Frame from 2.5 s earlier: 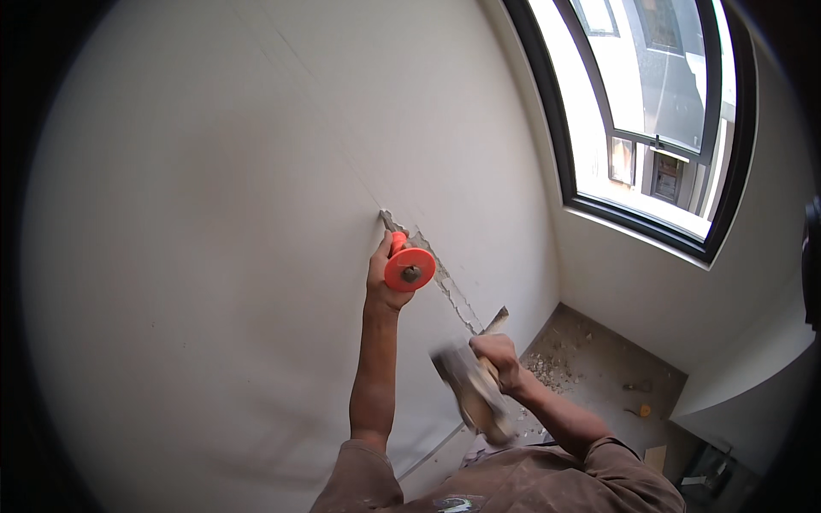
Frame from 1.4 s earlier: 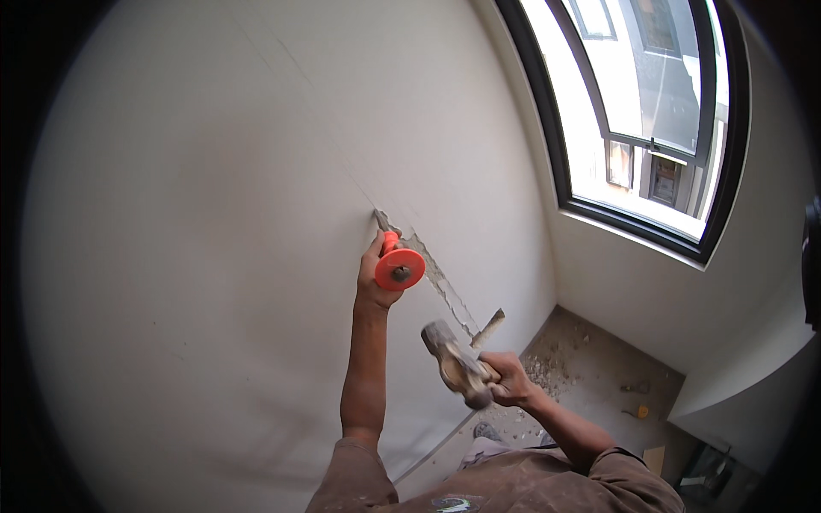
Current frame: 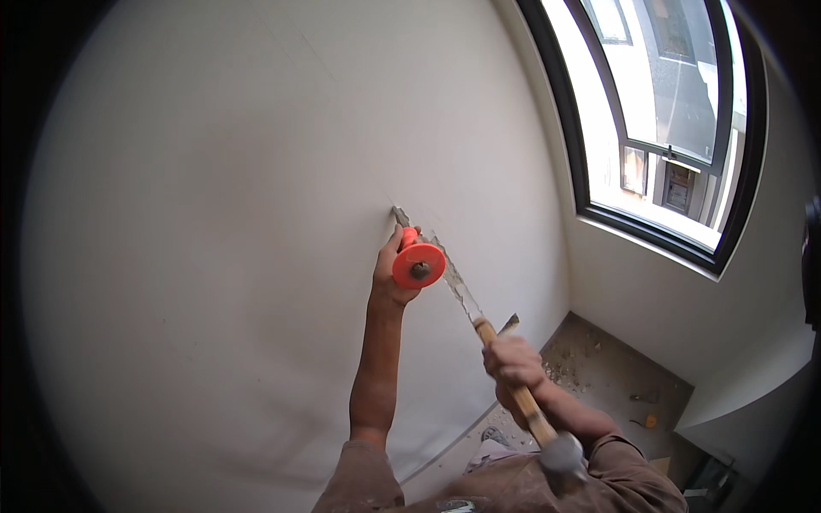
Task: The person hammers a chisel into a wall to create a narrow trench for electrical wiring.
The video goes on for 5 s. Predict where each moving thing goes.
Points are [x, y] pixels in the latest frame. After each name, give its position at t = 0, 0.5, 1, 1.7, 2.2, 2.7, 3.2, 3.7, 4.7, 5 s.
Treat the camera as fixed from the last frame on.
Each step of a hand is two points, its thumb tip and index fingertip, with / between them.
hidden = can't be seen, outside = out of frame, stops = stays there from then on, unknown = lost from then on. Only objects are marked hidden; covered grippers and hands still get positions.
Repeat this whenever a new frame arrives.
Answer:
chisel with orange hand guard: [409, 241] [414, 246] [406, 238] [424, 250] [412, 232] [418, 229] [422, 227] [430, 230] [417, 215] [420, 213]
wooden-handled ball-peen hammer: [532, 413] [471, 338] [470, 346] [473, 341] [491, 346] [544, 338] [582, 417] [518, 316] [496, 273] [527, 299]
left hand: [396, 225]/[418, 229] [401, 233]/[421, 236] [393, 222]/[413, 226] [410, 230]/[430, 235] [399, 214]/[417, 219] [404, 213]/[420, 217] [406, 213]/[418, 219] [421, 212]/[430, 220] [412, 198]/[417, 207] [412, 197]/[417, 206]
right hand: [485, 370]/[496, 362] [480, 358]/[492, 354] [477, 368]/[489, 362] [476, 358]/[489, 353] [493, 368]/[498, 361] [533, 367]/[520, 353] [520, 375]/[526, 364] [517, 347]/[513, 338] [500, 304]/[503, 317] [527, 333]/[513, 328]

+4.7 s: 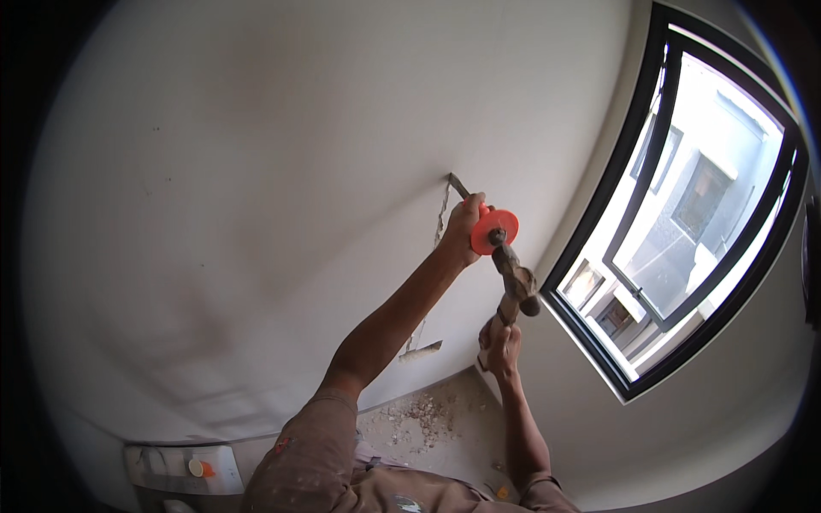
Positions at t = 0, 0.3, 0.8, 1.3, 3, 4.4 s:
chisel with orange hand guard: [480, 212] [486, 213] [481, 205] [491, 215] [490, 196] [497, 193]
wooden-handled ball-peen hammer: [512, 299] [532, 333] [606, 431] [527, 324] [629, 391] [630, 416]
left hand: [486, 196]/[486, 206] [489, 196]/[488, 206] [483, 188]/[482, 197] [493, 198]/[494, 206] [492, 177]/[497, 187] [495, 171]/[499, 182]
right hand: [509, 326]/[489, 337] [529, 360]/[499, 351] [580, 449]/[574, 388] [523, 351]/[502, 341] [606, 416]/[579, 359] [607, 428]/[591, 360]

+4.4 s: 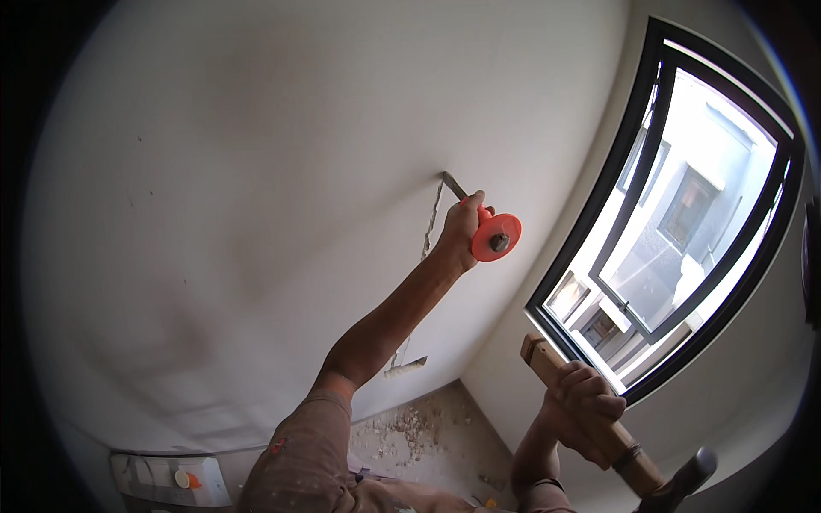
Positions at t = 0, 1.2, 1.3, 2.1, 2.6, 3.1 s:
chisel with orange hand guard: [480, 214] [483, 206] [477, 201] [479, 206] [477, 200] [412, 366]
wooden-handled ball-peen hammer: [613, 439] [592, 429] [511, 284] [550, 356] [562, 360] [460, 429]
left hand: [478, 191]/[482, 203] [480, 185]/[484, 197] [481, 183]/[485, 196] [479, 184]/[485, 196] [477, 181]/[479, 192] [420, 357]/[418, 364]
right hand: [590, 450]/[573, 384] [556, 392]/[545, 355] [506, 325]/[505, 325] [542, 386]/[513, 364] [516, 328]/[513, 330] [467, 449]/[454, 461]

